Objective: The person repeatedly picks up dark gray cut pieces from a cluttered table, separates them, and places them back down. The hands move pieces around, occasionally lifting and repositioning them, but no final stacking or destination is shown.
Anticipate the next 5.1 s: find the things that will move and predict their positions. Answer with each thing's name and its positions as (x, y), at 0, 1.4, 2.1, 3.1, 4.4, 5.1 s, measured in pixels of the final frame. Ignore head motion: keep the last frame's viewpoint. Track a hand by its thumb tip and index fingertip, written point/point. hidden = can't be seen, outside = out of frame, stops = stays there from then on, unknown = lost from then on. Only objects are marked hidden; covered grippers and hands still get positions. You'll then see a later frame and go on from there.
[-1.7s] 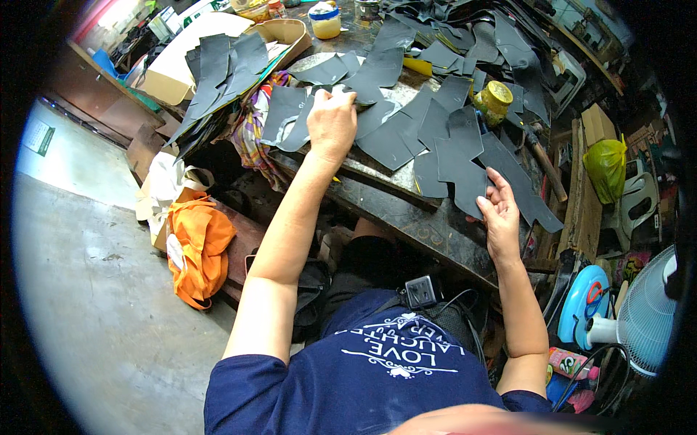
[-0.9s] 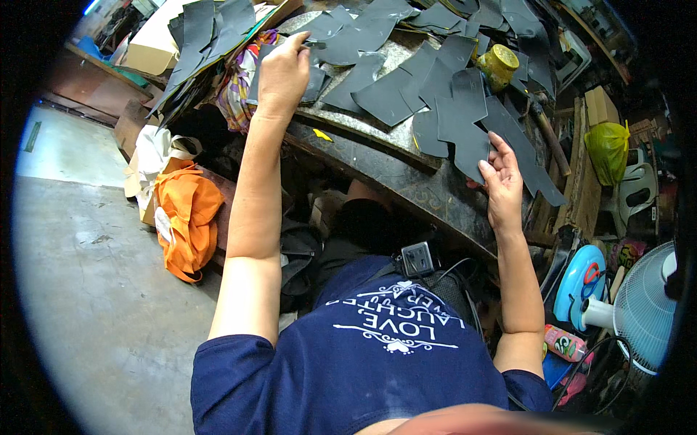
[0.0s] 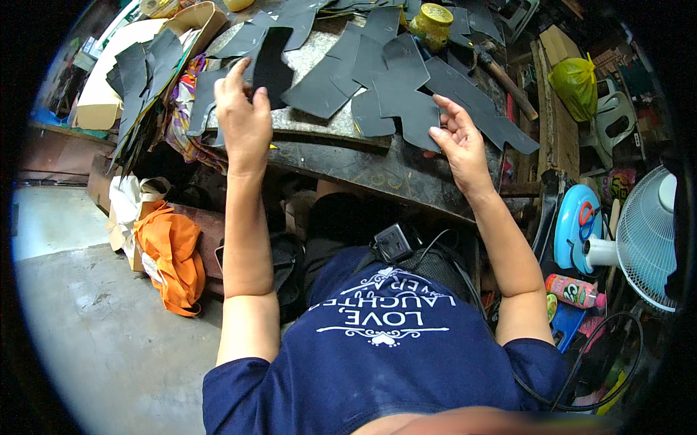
dark gray angular cut piece: (405, 98) (441, 122) (438, 123) (443, 84) (430, 96) (425, 99)
dark gray cut piece with white number: (326, 85) (326, 85) (322, 87) (369, 173) (373, 181) (380, 189)
small dark gray curved piece: (269, 67) (247, 97) hidden (232, 109) stops
left hand: (260, 92)/(248, 59) (255, 117)/(248, 88) (298, 97)/(269, 84) (381, 128)/(386, 107) (388, 115)/(391, 108) (404, 105)/(406, 117)
right hand: (432, 128)/(433, 98) (459, 163)/(462, 131) (442, 154)/(464, 127) (437, 100)/(433, 86) (423, 103)/(419, 92) (415, 110)/(415, 93)

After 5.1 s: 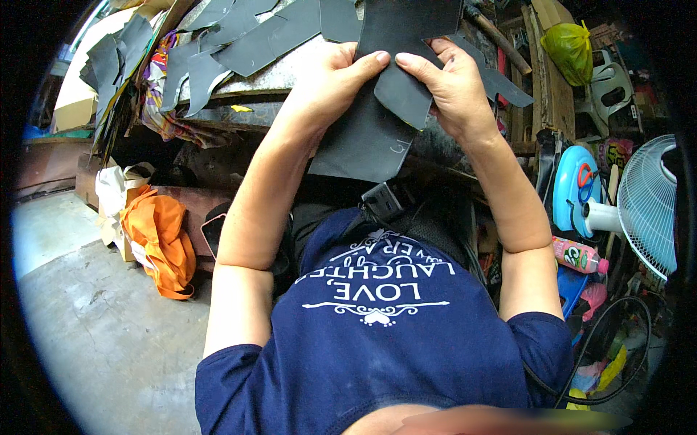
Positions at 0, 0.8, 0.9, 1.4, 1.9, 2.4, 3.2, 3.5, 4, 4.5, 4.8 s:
dark gray angular cut piece: (407, 46) (399, 45) (400, 45) (374, 40) (236, 39) (290, 33) (304, 42) (326, 30) (304, 26) (334, 24) (361, 13)
dark gray cut piece with white number: (362, 139) (379, 136) (381, 136) (373, 141) (283, 141) (300, 123) (308, 125) (308, 124) (295, 108) (303, 77) hidden
dark gray angular cut piece: (339, 18) (339, 18) (339, 18) (339, 18) (339, 18) (368, 14) (370, 26) (380, 23) (378, 25) (436, 24) (488, 7)
left hand: (384, 52)/(388, 66) (404, 65)/(402, 54) (406, 71)/(400, 54) (381, 65)/(374, 40) (243, 78)/(251, 67) (274, 61)/(275, 56) (299, 91)/(288, 52) (306, 90)/(291, 56) (289, 70)/(285, 53) (283, 26)/outside (361, 93)/(348, 56)
right hand: (397, 57)/(396, 42) (404, 70)/(413, 35) (405, 72)/(412, 36) (390, 101)/(400, 123) (360, 96)/(363, 76) (372, 70)/(369, 33) (383, 71)/(392, 28) (392, 48)/(394, 29) (401, 28)/outside (464, 10)/outside (516, 0)/outside

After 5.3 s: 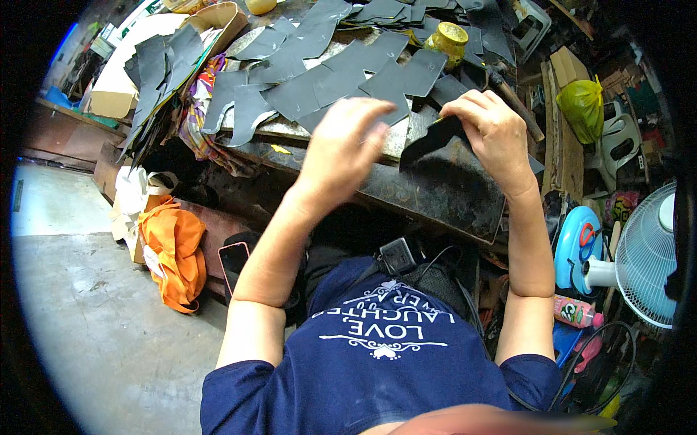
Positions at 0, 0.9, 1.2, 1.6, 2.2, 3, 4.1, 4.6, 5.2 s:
long dark gray notched piece: (493, 128) (493, 128) (493, 128) (493, 128) (493, 128) (562, 132) (374, 115) stops
dark gray angular cut piece: (433, 139) (442, 122) (432, 121) (409, 119) (471, 154) stops
wooden-handled hammer: (514, 100) (514, 100) (514, 100) (514, 100) (514, 100) (514, 100) (514, 100) (505, 86) (517, 91)
left hand: (382, 133)/(391, 107) (329, 110)/(306, 92) (353, 120)/(334, 97) (392, 176)/(413, 151) (385, 157)/(388, 134) (395, 168)/(414, 146) (351, 134)/(350, 117) (348, 138)/(346, 121) (347, 139)/(347, 122)
right hand: (462, 118)/(450, 109) (440, 131)/(433, 136) (435, 136)/(430, 138) (416, 153)/(404, 146) (554, 125)/(548, 114) (554, 151)/(552, 140) (490, 117)/(492, 113) (501, 99)/(503, 89) (513, 105)/(516, 90)

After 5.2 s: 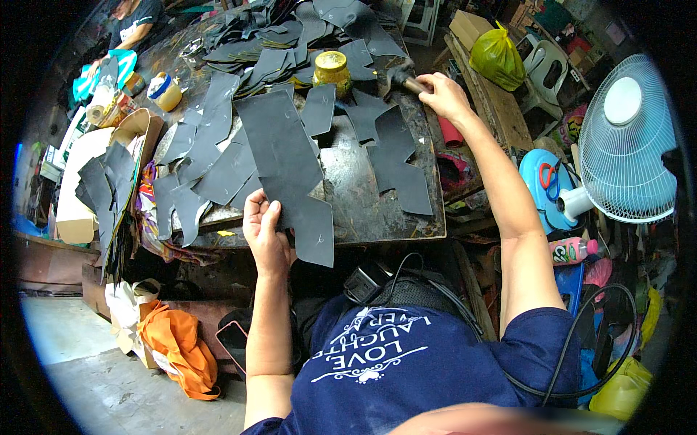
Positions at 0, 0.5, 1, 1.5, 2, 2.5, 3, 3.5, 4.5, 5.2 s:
yellow glue jar: (331, 73) (331, 73) (331, 73) (331, 73) (331, 73) (331, 73) (384, 24) (353, 55) (326, 73) (326, 73)
long dark gray notched piece: (289, 172) (287, 171) (285, 172) (287, 171) (285, 172) (286, 170) (286, 170) (287, 170) (286, 170) (338, 154)
dark gray angular cut piece: (397, 161) (397, 161) (393, 144) (403, 121) (403, 121) (403, 121) (403, 121) (403, 121) (403, 121) hidden
wooden-handled hammer: (412, 84) (402, 70) (413, 78) (413, 78) (413, 78) (413, 78) (413, 78) hidden hidden hidden
left hand: (275, 203)/(270, 188) (275, 202)/(267, 186) (275, 202)/(268, 187) (275, 202)/(269, 187) (274, 202)/(268, 188) (274, 201)/(268, 187) (276, 201)/(269, 186) (277, 201)/(270, 186) (275, 201)/(268, 187) (318, 196)/(307, 176)
right hand: (420, 95)/(418, 79) (403, 81)/(406, 73) (405, 103)/(394, 96) (382, 81)/(374, 65) (406, 32)/(399, 23) (339, 74)/(339, 38) (393, 24)/(401, 10) (351, 63)/(360, 29) (350, 80)/(345, 61) (367, 115)/(366, 112)

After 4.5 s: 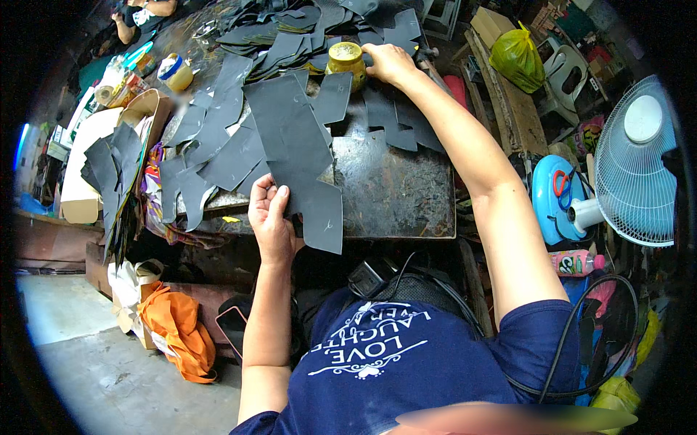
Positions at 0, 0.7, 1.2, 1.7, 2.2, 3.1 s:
long dark gray notched piece: (296, 158) (351, 144) (360, 161) (355, 168) stops
left hand: (283, 189)/(277, 174) (328, 187)/(318, 165) (309, 184)/(289, 159) (131, 194)/(130, 192) (134, 193)/(134, 184) (178, 165)/(157, 155)
right hand: (368, 69)/(363, 49) (384, 106)/(383, 103) (397, 145)/(396, 121) (395, 149)/(390, 128) stops

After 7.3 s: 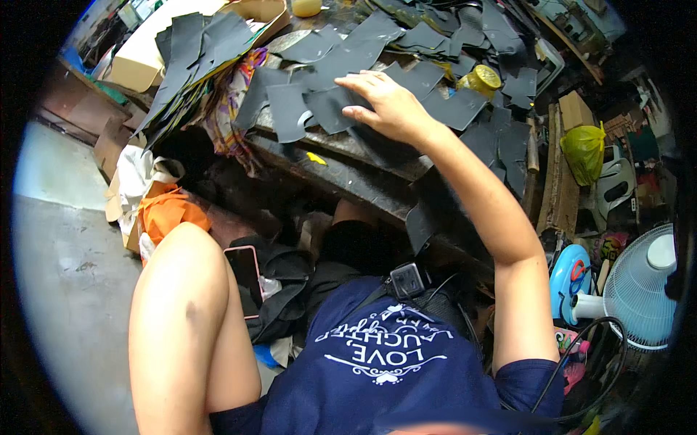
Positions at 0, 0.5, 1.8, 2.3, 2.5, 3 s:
small dark gray curved piece: (288, 110) (288, 110) (263, 109) (271, 97) (273, 94) (279, 85)
dark gray piece with yellow underside: (357, 49) (357, 49) (358, 55) (371, 58) (372, 59) (371, 65)
long dark gray cut piece: (354, 105) (381, 120) stops
right hand: (345, 114)/(340, 83) (376, 124)/(373, 109) (377, 58)/(378, 44) (400, 72)/(401, 72) (399, 78)/(399, 76) (404, 97)/(404, 90)

